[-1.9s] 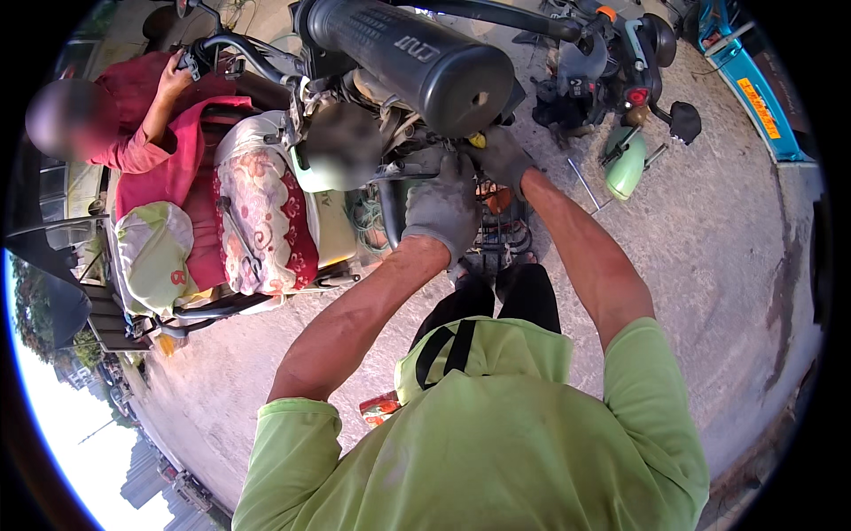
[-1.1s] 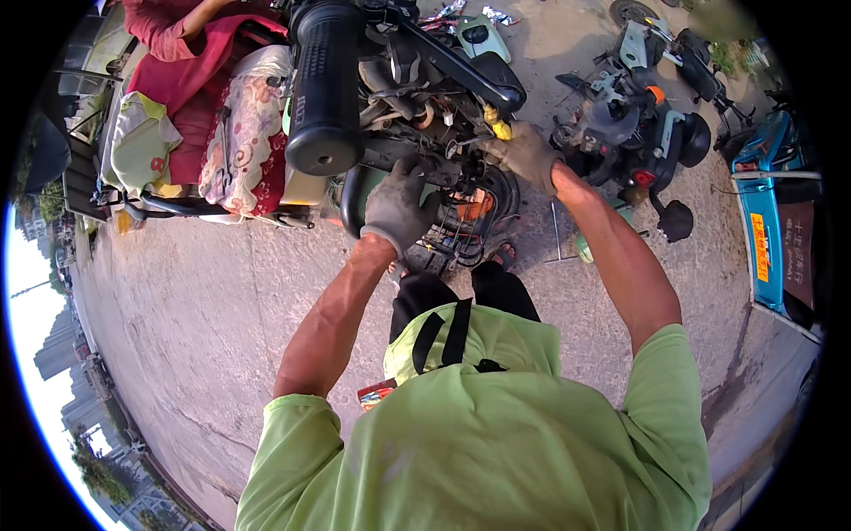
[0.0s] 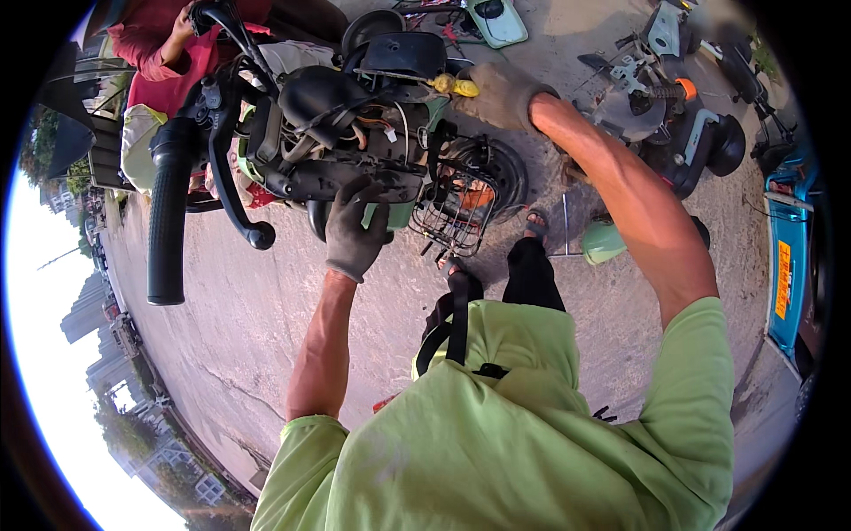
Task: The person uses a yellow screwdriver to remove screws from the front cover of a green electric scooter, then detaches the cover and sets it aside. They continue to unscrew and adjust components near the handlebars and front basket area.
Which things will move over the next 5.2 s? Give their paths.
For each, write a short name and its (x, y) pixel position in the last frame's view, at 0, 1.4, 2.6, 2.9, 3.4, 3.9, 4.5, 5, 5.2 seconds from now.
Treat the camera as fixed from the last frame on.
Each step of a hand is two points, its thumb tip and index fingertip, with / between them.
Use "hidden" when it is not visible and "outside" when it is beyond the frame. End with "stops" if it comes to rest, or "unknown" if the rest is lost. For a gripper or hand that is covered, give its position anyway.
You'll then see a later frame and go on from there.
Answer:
yellow-handled screwdriver: (445, 84) (409, 213) (404, 209) (413, 206) (423, 212) (451, 230) (478, 242) (494, 267) (526, 259)
left hand: (382, 207)/(379, 188) (429, 173)/(416, 160) (433, 171)/(422, 159) (415, 174)/(406, 162) (411, 178)/(405, 164) (405, 179)/(399, 165) (408, 178)/(400, 164) (400, 179)/(394, 170) (402, 180)/(397, 173)
right hand: (458, 107)/(476, 97) (414, 235)/(415, 213) (411, 227)/(420, 212) (419, 226)/(427, 207) (430, 234)/(435, 208) (467, 257)/(464, 227) (486, 270)/(488, 237) (495, 295)/(507, 270) (517, 283)/(527, 259)

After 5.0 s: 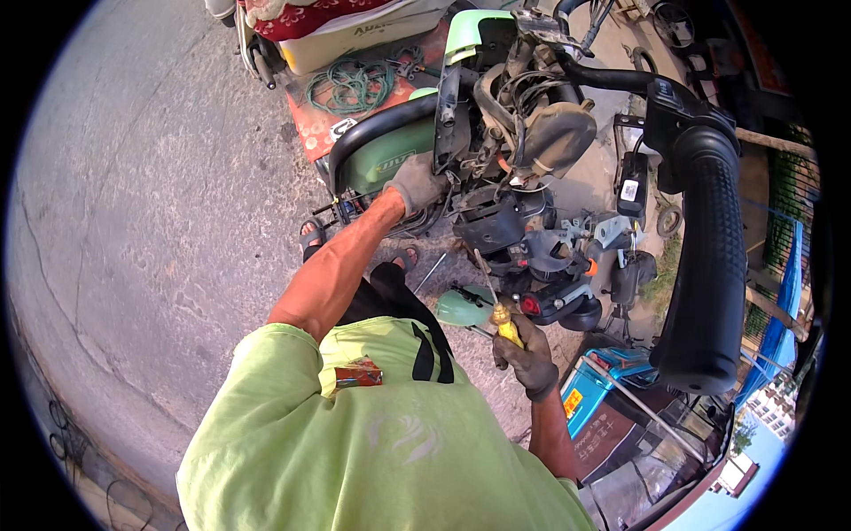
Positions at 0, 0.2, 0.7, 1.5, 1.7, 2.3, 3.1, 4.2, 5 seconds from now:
yellow-handled screwdriver: (500, 315) (535, 328) (587, 197) hidden hidden (573, 176) (576, 186) (606, 102) (582, 111)
left hand: (448, 174)/(443, 159) (448, 177)/(442, 163) (462, 201)/(450, 181) (511, 203)/(477, 175) (516, 220)/(480, 176) (557, 170)/(508, 110) (552, 162)/(546, 131) (499, 57)/(500, 38) (489, 81)/(509, 62)
right hand: (503, 338)/(497, 320) (527, 341)/(526, 325) (578, 186)/(562, 176) (542, 166)/(531, 155) (537, 167)/(530, 163) (556, 166)/(538, 149) (595, 161)/(576, 141) (570, 112)/(576, 87) (547, 117)/(558, 89)

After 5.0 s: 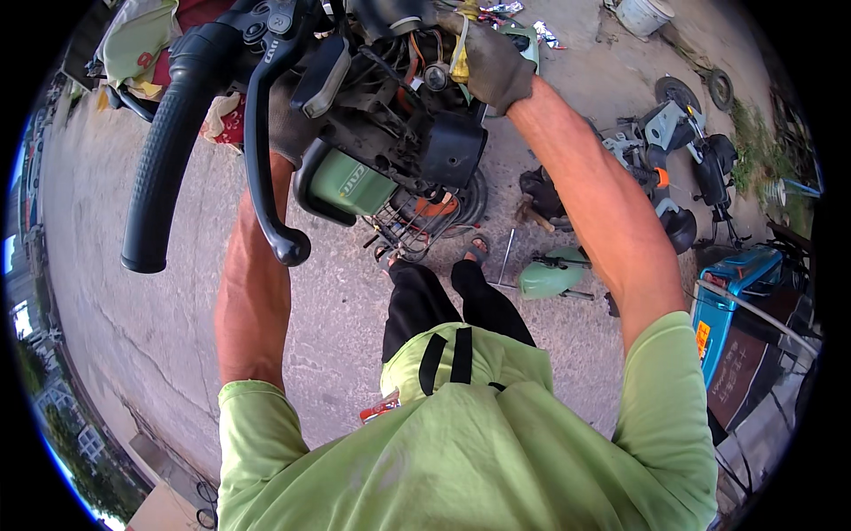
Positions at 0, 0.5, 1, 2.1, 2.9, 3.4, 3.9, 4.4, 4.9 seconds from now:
yellow-handled screwdriver: (464, 27) (544, 71) (548, 277) (556, 284) (345, 267) (225, 187) (233, 63) (222, 58) (219, 50)
left hand: (331, 84)/(330, 58) (356, 81)/(342, 48) (310, 84)/(301, 58) (295, 81)/(285, 54) (298, 245)/(315, 231) (226, 182)/(248, 169) (239, 70)/(240, 59) (226, 64)/(222, 53) (223, 57)/(220, 45)
right hand: (437, 58)/(423, 28) (526, 68)/(510, 67) (541, 261)/(536, 261) (545, 281)/(542, 281) (342, 293)/(359, 262) (284, 249)/(304, 210) (233, 274)/(314, 226) (80, 187)/(127, 120) (123, 177)/(166, 118)

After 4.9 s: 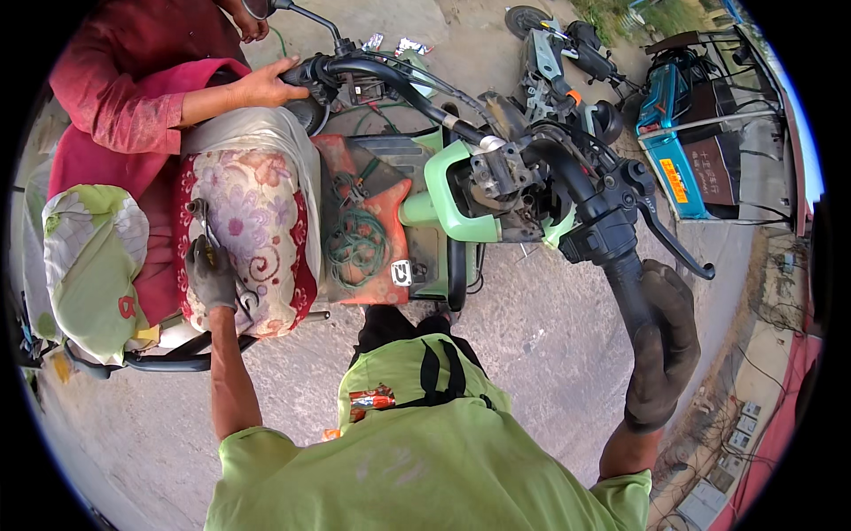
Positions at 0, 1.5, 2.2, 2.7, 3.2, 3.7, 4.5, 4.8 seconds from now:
yellow-handled screwdriver: (209, 242) (214, 260) stops
metal wrench with socket end: (219, 250) (219, 250) (219, 250) (219, 250) (219, 250) (216, 239) (252, 251) (348, 242)
left hand: (221, 247)/(202, 237) (262, 239)/(249, 223) (281, 322)/(277, 312) (317, 338)/(314, 333) (263, 298)/(251, 291) (237, 258)/(226, 259) (267, 283)/(276, 281) (355, 303)/(363, 282)
right hand: (644, 330)/(648, 279) (483, 211)/(499, 166) (516, 355)/(516, 343) (532, 393)/(528, 391) (529, 374)/(527, 371) (536, 358)/(532, 349) (539, 358)/(535, 351) (503, 365)/(500, 360)

